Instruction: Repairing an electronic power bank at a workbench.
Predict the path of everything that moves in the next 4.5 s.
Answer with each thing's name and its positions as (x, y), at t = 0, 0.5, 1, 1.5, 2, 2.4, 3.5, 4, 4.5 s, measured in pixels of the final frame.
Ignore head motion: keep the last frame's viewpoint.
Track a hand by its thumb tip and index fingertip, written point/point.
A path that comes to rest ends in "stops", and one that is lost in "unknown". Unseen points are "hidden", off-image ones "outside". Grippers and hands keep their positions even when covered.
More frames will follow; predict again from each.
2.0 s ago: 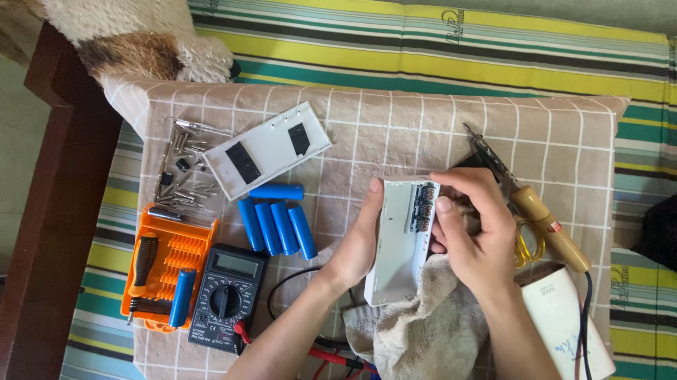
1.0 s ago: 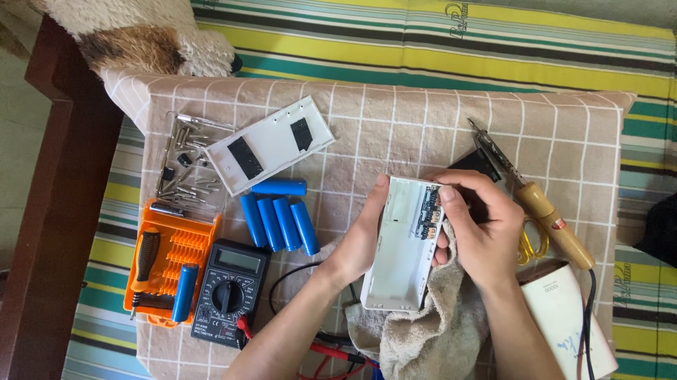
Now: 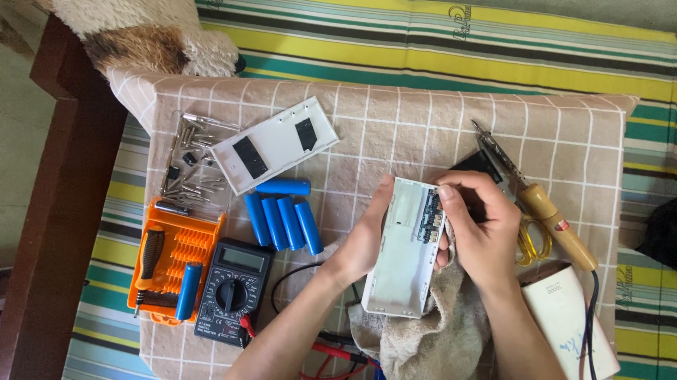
small blue circuit board: (429, 216) (433, 217) (432, 219) (432, 219) (431, 219) (432, 221) (424, 202) (421, 207) (424, 224)
left hand: (387, 173)/(448, 224) (388, 165)/(444, 216) (386, 165)/(446, 219) (385, 169)/(448, 220) (385, 169)/(449, 224) (387, 174)/(449, 220) (377, 160)/(439, 193) (384, 183)/(408, 186) (386, 208)/(446, 198)
right hand: (444, 189)/(435, 183) (446, 190)/(436, 185) (446, 191)/(437, 189) (450, 186)/(442, 189) (451, 189)/(447, 189) (454, 188)/(445, 193) (443, 197)/(434, 184) (442, 195)/(427, 185) (471, 198)/(472, 180)

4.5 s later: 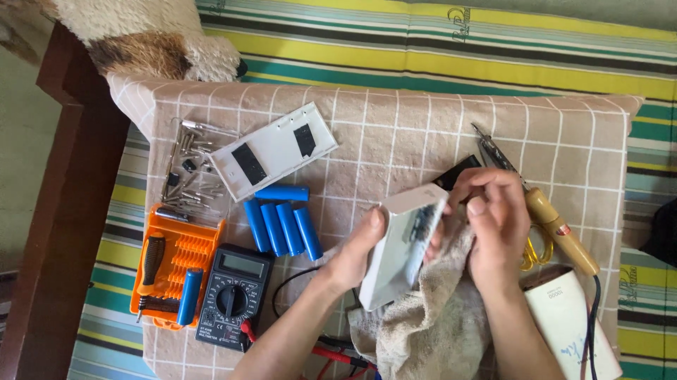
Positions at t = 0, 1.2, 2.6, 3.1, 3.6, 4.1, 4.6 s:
white power bank casing shell: (402, 246) (404, 253) (403, 256) (399, 235) (400, 232) (393, 229) (400, 226)
small blue circuit board: (421, 223) (433, 224) (432, 228) (408, 196) (404, 186) (404, 188) (454, 172)
left hand: (383, 207)/(444, 197) (388, 180)/(445, 198) (408, 184)/(450, 196) (365, 177)/(414, 198) (369, 174)/(402, 161) (355, 171)/(430, 179) (386, 186)/(377, 142)
right hand: (469, 197)/(470, 178) (458, 188)/(445, 198) (453, 187)/(437, 191) (415, 233)/(411, 180) (416, 220)/(408, 195) (417, 216)/(412, 207) (479, 188)/(483, 172)

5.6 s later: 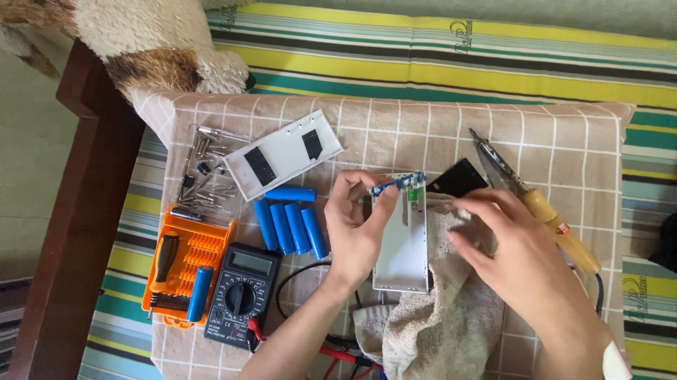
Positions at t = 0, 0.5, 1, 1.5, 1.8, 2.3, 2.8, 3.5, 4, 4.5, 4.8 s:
small blue circuit board: (399, 184) (406, 189) (413, 197) (419, 189) stops
stained beige cleaning cloth: (442, 315) (438, 303) (426, 307) stops
left hand: (394, 194)/(379, 187) (404, 196)/(407, 182) (408, 204)/(420, 186) (405, 197)/(418, 176) (404, 198)/(416, 180) (405, 199)/(416, 180) (409, 200)/(419, 183) stops
right hand: (452, 240)/(458, 206) (439, 214)/(450, 213) (441, 198)/(434, 188) (427, 214)/(412, 196) (435, 205)/(428, 187) (427, 210)/(416, 192) (450, 197)/(444, 179) (458, 190)/(460, 175) (444, 199)/(443, 179) (429, 209)/(420, 194) (425, 208)/(419, 194)

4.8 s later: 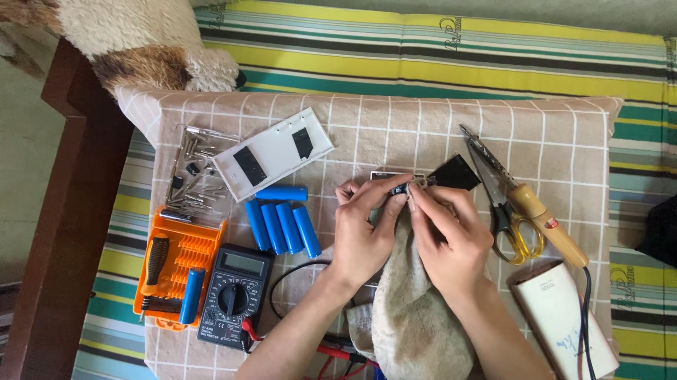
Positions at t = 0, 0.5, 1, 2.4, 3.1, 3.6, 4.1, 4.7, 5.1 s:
right hand: (416, 202)/(409, 189) (440, 190)/(430, 179) (431, 198)/(413, 189) (436, 195)/(418, 187) (440, 193)/(421, 187) (428, 201)/(406, 197) (426, 201)/(400, 195) (460, 190)/(461, 167) (436, 193)/(427, 181)

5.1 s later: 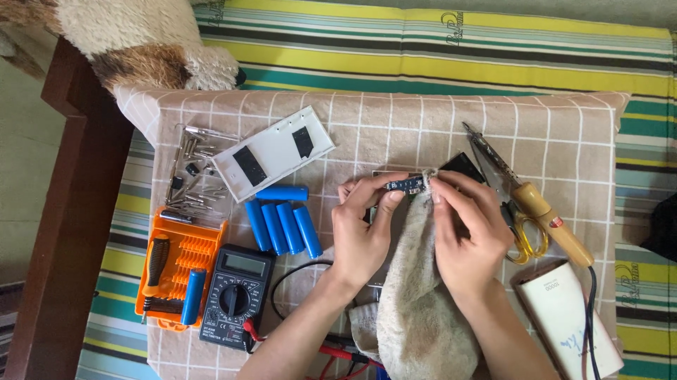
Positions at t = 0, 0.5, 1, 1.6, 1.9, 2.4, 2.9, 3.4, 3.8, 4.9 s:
left hand: (398, 192)/(404, 175) (398, 193)/(405, 177) (404, 192)/(412, 176) (406, 193)/(415, 179) (407, 198)/(416, 185) (404, 195)/(412, 182) stops
right hand: (439, 194)/(429, 182) (421, 197)/(408, 196) (443, 188)/(429, 180) (423, 196)/(421, 193) (438, 190)/(433, 182) (428, 199)/(424, 193) (430, 198)/(424, 191) (433, 192)/(433, 185) (434, 194)/(434, 189) (434, 197)/(431, 193)

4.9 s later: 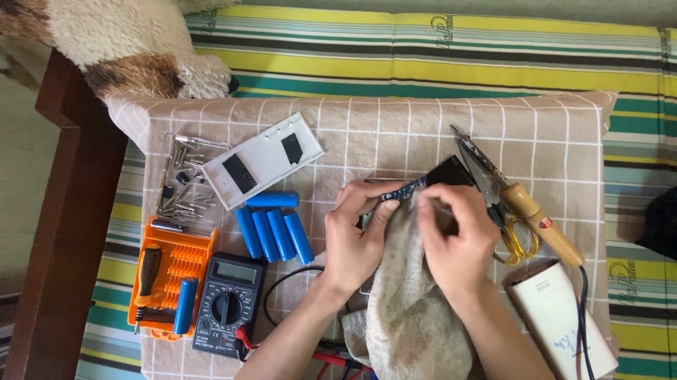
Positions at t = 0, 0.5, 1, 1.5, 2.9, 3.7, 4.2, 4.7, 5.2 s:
small blue circuit board: (404, 190) (402, 189) (393, 185) (389, 181) (387, 187) (396, 198) (376, 200) (386, 224) (377, 218)
stained beige cleaning cloth: (411, 302) (413, 301) (414, 299) (428, 282) (418, 295) (419, 293) (412, 298) (409, 306) (410, 309)
left hand: (396, 201)/(398, 186) (395, 199)/(399, 182) (377, 189)/(387, 172) (377, 190)/(380, 174) (368, 188)/(374, 171) (383, 193)/(390, 172) (365, 189)/(374, 170) (380, 199)/(403, 195) (368, 196)/(391, 189)
right hand: (423, 200)/(419, 195) (434, 188)/(433, 186) (435, 189)/(430, 186) (421, 347)/(421, 342) (443, 193)/(431, 182) (460, 191)/(447, 185) (428, 211)/(425, 201) (397, 226)/(401, 214) (388, 243)/(387, 232)

